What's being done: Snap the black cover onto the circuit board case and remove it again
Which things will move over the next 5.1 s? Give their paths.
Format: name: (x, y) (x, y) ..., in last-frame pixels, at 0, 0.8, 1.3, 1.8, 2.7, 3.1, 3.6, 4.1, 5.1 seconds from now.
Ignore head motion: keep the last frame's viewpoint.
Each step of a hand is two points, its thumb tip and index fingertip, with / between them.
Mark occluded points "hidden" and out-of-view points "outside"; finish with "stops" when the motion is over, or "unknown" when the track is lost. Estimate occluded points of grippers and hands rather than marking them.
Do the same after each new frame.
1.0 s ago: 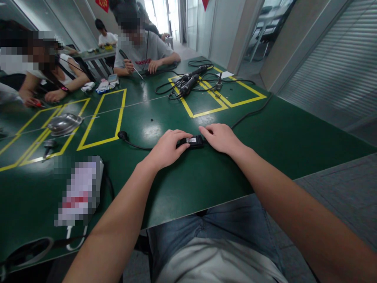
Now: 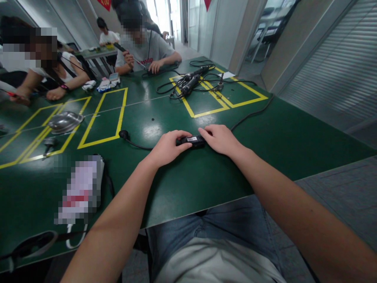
black cover with white label: (191, 140) (181, 134) (181, 134) (181, 134) (190, 141) (190, 142) (191, 137) (176, 134) (176, 133)
left hand: (189, 144)/(192, 138) (181, 139)/(174, 149) (180, 137)/(173, 150) (180, 139)/(172, 150) (188, 144)/(190, 136) (189, 146)/(191, 138) (188, 141)/(185, 130) (176, 134)/(171, 140) (181, 138)/(171, 148)

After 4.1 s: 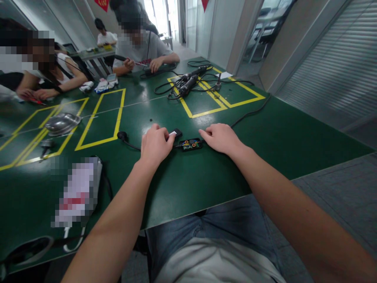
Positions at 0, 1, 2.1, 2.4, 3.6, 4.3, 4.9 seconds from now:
black cover with white label: (174, 134) (174, 134) (190, 142) (190, 141) (176, 133) stops
left hand: (174, 135)/(169, 141) (179, 139)/(170, 149) (188, 149)/(190, 139) (188, 148)/(189, 139) (175, 135)/(169, 146) (176, 138)/(168, 148) (177, 139)/(169, 143)

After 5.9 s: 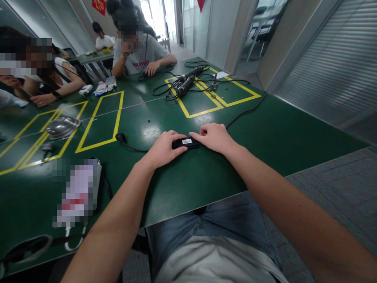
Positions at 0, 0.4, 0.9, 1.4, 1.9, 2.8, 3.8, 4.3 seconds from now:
black cover with white label: (186, 141) (187, 142) (188, 141) (172, 133) stops
left hand: (185, 148)/(187, 139) (186, 147)/(188, 139) (187, 149)/(188, 139) (170, 137)/(168, 128) (177, 137)/(169, 148) (177, 135)/(171, 148) (179, 137)/(171, 149) (172, 137)/(170, 129)
right hand: (190, 133)/(201, 141) (190, 132)/(202, 141) (191, 133)/(203, 141) (198, 129)/(204, 141) (193, 133)/(207, 143) stops

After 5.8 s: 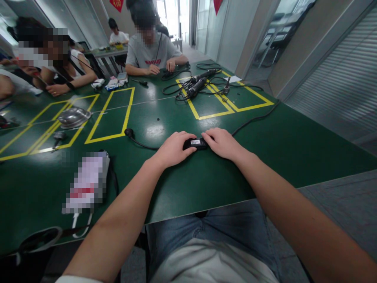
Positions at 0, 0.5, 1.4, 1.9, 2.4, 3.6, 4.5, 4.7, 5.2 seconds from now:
black cover with white label: (194, 142) (195, 142) (196, 143) (196, 144) (188, 133) (180, 134) (176, 134) (185, 131) (193, 142)
left hand: (194, 148)/(197, 140) (195, 148)/(197, 135) (213, 155)/(219, 154) (200, 149)/(203, 140) (187, 137)/(190, 130) (180, 135)/(176, 143) (176, 137)/(176, 130) (184, 137)/(186, 129) (193, 149)/(197, 141)
right hand: (201, 135)/(205, 145) (202, 134)/(203, 142) (198, 140)/(197, 145) (207, 130)/(209, 138) (204, 134)/(207, 141) (202, 134)/(211, 144) (201, 133)/(208, 145) (203, 130)/(206, 143) (199, 135)/(207, 144)

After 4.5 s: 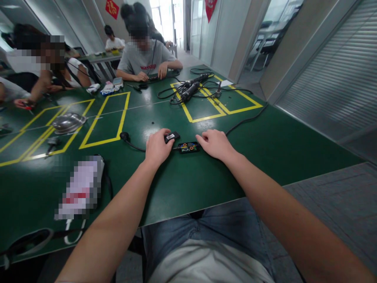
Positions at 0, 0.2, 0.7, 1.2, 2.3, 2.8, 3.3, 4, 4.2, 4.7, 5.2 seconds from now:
black cover with white label: (171, 137) (180, 134) (188, 144) (187, 140) (176, 137) (176, 137) (175, 137) (189, 145) (189, 144) (189, 143) (174, 137)
left hand: (171, 140)/(171, 134) (179, 140)/(181, 132) (188, 152)/(192, 143) (185, 145)/(184, 138) (178, 138)/(173, 147) (178, 140)/(172, 148) (179, 141)/(172, 138) (188, 149)/(191, 142) (187, 150)/(191, 142) (186, 149)/(189, 137) (172, 139)/(172, 141)

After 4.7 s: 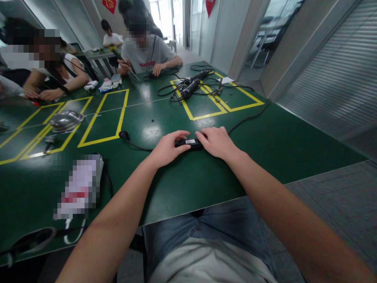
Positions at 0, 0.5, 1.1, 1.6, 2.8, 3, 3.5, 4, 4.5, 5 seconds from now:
black cover with white label: (189, 141) (174, 135) (176, 135) (175, 135) (188, 144) (188, 143) (174, 136) stops
left hand: (187, 147)/(190, 135) (172, 137)/(172, 140) (178, 136)/(173, 144) (178, 139)/(172, 139) (188, 149)/(190, 141) (188, 149)/(190, 141) (174, 139)/(172, 137) (179, 139)/(174, 146) (178, 137)/(173, 147) (174, 139)/(174, 132)

